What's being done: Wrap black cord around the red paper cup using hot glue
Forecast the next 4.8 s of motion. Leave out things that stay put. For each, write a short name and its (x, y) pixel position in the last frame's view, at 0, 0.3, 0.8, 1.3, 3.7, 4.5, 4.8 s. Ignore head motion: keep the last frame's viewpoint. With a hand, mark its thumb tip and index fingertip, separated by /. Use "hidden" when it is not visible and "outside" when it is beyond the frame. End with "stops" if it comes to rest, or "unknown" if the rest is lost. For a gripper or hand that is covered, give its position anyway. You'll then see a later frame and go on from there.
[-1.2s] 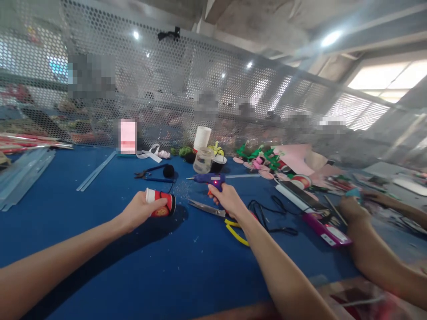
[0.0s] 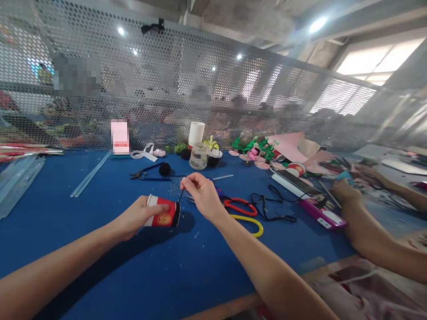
black cord: (181, 194) (181, 197) (179, 193) (175, 187) (163, 186) (166, 188) (167, 189)
left hand: (171, 209)/(163, 215) (173, 209)/(166, 215) (175, 217)/(170, 224) (172, 220)/(161, 232) (166, 209)/(164, 217) (164, 193)/(169, 201) (171, 207)/(168, 215)
right hand: (183, 179)/(183, 187) (184, 180)/(185, 188) (177, 187)/(179, 195) (175, 190)/(178, 198) (209, 229)/(213, 239) (175, 205)/(180, 213) (187, 192)/(179, 188)

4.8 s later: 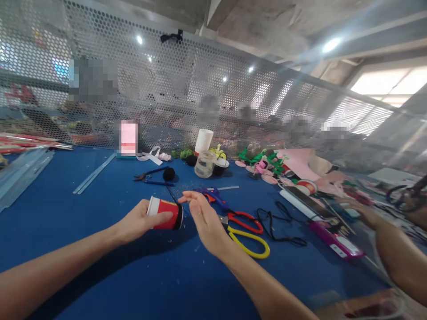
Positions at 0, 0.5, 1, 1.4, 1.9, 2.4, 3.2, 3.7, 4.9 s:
red paper cup: (165, 213) (165, 217) (160, 212) stops
blue hot glue gun: (213, 194) (213, 194) (209, 193) (205, 185) (201, 207) (199, 212) (196, 220) stops
black cord: (171, 194) (161, 191) stops
left hand: (175, 213)/(170, 222) (174, 211)/(166, 222) (169, 204)/(165, 215) (167, 204)/(155, 212) (166, 203)/(157, 215) (168, 203)/(163, 213) (165, 201)/(159, 211) stops
right hand: (192, 199)/(184, 194) (195, 193)/(185, 188) (215, 201)/(214, 198) (202, 200)/(202, 201) (193, 218)/(198, 227) (194, 223)/(200, 229) (194, 228)/(192, 231) (196, 226)/(196, 232) (200, 225)/(201, 235)

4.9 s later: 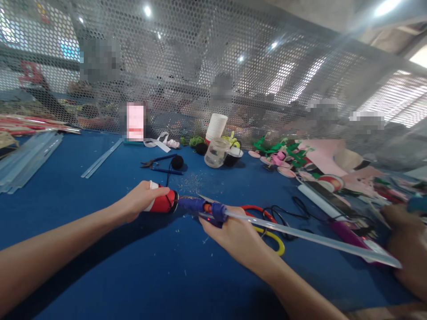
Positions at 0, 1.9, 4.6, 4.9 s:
blue hot glue gun: (206, 209) (203, 200) (207, 205) (206, 201)
left hand: (172, 189)/(168, 199) (174, 192)/(167, 203) (174, 193)/(165, 203) (175, 195)/(159, 205)
right hand: (208, 217)/(209, 226) (203, 207)/(205, 214) (207, 215)/(205, 219) (205, 209)/(208, 215)

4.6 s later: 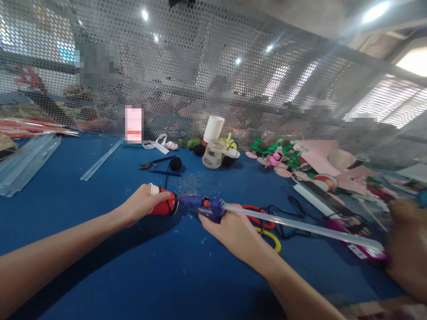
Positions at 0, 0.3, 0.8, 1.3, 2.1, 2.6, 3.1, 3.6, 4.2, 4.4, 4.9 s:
red paper cup: (163, 202) (165, 202) (165, 202) (164, 201) (168, 202) (171, 207) (169, 207) (171, 208) (170, 212) (172, 212) (174, 211)
blue hot glue gun: (205, 205) (204, 201) (204, 201) (207, 204) (220, 179) (225, 185) (234, 194) stops
black cord: (166, 180) (166, 180) (166, 180) (166, 180) (166, 180) (166, 180) (169, 184) (189, 193) (191, 194) (189, 195) (184, 187)
left hand: (173, 194)/(164, 204) (173, 196)/(158, 206) (175, 196)/(160, 207) (174, 195)/(161, 206) (175, 195)/(165, 208) (180, 202)/(168, 216) (177, 208)/(164, 218) (181, 201)/(171, 212) (183, 203)/(171, 213) (183, 207)/(169, 215) (183, 210)/(171, 220)
right hand: (206, 215)/(204, 219) (203, 209)/(206, 215) (206, 210)/(207, 218) (205, 214)/(215, 224) (218, 181)/(223, 191) (197, 187)/(199, 193) (169, 199)/(171, 203) (189, 183)/(187, 180) (192, 183)/(187, 179) (191, 185)/(185, 181) (188, 188)/(182, 185)

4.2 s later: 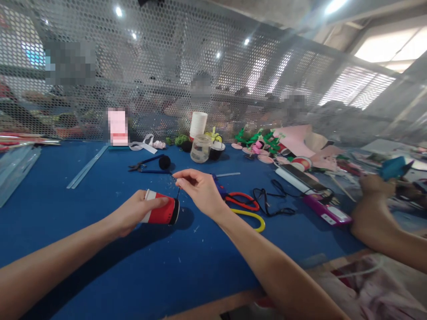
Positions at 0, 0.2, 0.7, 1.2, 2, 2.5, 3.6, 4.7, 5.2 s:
red paper cup: (161, 209) (163, 209) (164, 208) (164, 206) (164, 208) (154, 198) (161, 193) (159, 204) (157, 202)
blue hot glue gun: (218, 185) (218, 185) (218, 185) (218, 185) (218, 185) (218, 185) (218, 185) (218, 185) (204, 178)
black cord: (179, 190) (178, 191) (172, 185) (169, 183) (168, 183) (162, 178) (162, 177) (155, 181) (155, 181)
left hand: (172, 199)/(162, 210) (173, 203)/(160, 212) (172, 205)/(162, 216) (172, 209)/(167, 217) (172, 207)/(166, 216) (158, 183)/(161, 187) (168, 198)/(173, 197) (167, 197)/(159, 210) (166, 195)/(159, 207)
right hand: (179, 180)/(174, 177) (179, 181)/(173, 178) (176, 185)/(170, 183) (174, 188)/(168, 186) (174, 191)/(168, 189) (171, 191)/(175, 193) (177, 184)/(180, 191) (197, 174)/(193, 171) (211, 187)/(209, 182)

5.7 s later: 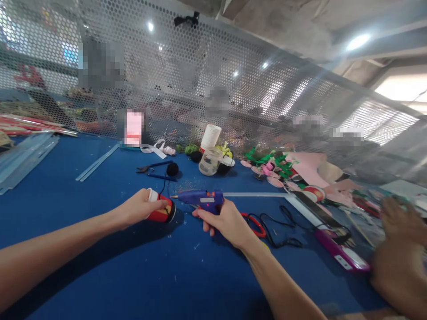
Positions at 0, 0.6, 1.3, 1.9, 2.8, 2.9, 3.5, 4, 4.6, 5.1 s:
blue hot glue gun: (204, 198) (206, 208) (203, 215) (205, 214) (206, 212) (206, 211) (203, 207) (207, 209) stops
left hand: (171, 201)/(156, 211) (173, 201)/(162, 213) (171, 201)/(164, 209) (170, 200)/(161, 210) (172, 201)/(160, 212) (173, 202)/(160, 214) stops
right hand: (198, 210)/(197, 213) (199, 220)/(202, 226) (199, 226)/(201, 234) (203, 225)/(205, 237) (204, 223)/(206, 234) (204, 222)/(206, 233) (200, 218)/(203, 227) (202, 218)/(203, 226) (203, 220)/(204, 230) (204, 222)/(206, 231)

